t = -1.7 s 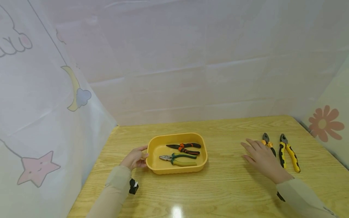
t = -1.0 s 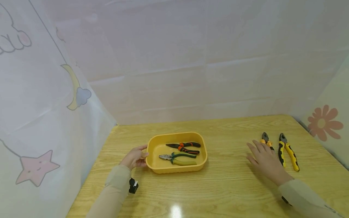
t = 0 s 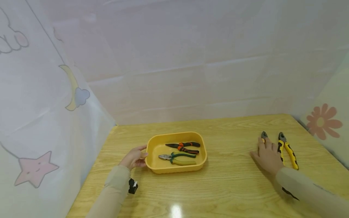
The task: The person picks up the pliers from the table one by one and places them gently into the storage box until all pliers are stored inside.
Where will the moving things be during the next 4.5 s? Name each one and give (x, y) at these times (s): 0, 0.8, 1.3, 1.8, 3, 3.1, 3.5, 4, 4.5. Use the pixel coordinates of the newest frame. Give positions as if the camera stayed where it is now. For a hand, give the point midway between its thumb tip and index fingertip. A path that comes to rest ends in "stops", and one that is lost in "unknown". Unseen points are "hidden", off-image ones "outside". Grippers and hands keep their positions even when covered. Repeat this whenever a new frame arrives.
small orange and black pliers: (265, 137) (265, 138) (262, 137) (259, 139) (245, 138) (243, 138) (239, 138) (235, 138) (231, 139)
right hand: (260, 144) (262, 143) (265, 145) (262, 147) (247, 141) (246, 141) (242, 142) (239, 142) (234, 143)

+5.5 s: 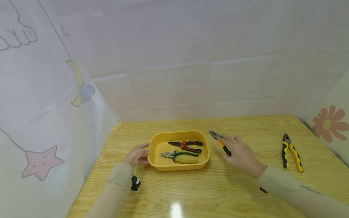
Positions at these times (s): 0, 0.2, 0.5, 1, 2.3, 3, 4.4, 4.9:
small orange and black pliers: (221, 142) (220, 143) (215, 145) (208, 148) (187, 147) (186, 152) stops
right hand: (226, 147) (224, 147) (219, 148) (211, 151) (193, 153) (191, 156) (209, 156) (215, 156)

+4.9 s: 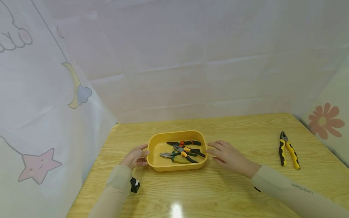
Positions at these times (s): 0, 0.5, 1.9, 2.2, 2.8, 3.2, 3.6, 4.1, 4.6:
right hand: (213, 156) (220, 157) (236, 157) (240, 158) (247, 159) (252, 159) (257, 160) (261, 158) (269, 157)

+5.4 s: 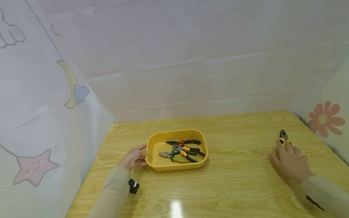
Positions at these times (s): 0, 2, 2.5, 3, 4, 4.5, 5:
large yellow and black pliers: (286, 143) hidden hidden (287, 141) (270, 135) (262, 134) (257, 135)

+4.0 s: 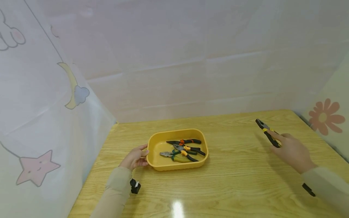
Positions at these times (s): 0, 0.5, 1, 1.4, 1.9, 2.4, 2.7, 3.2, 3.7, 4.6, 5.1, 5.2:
large yellow and black pliers: (270, 133) (262, 133) (257, 133) (250, 134) (242, 135) (233, 137) (229, 137) (222, 138) (215, 140) (205, 144) (199, 146) (198, 147)
right hand: (273, 139) (267, 139) (262, 140) (256, 140) (249, 141) (240, 143) (236, 143) (229, 144) (222, 146) (212, 150) (205, 152) (205, 153)

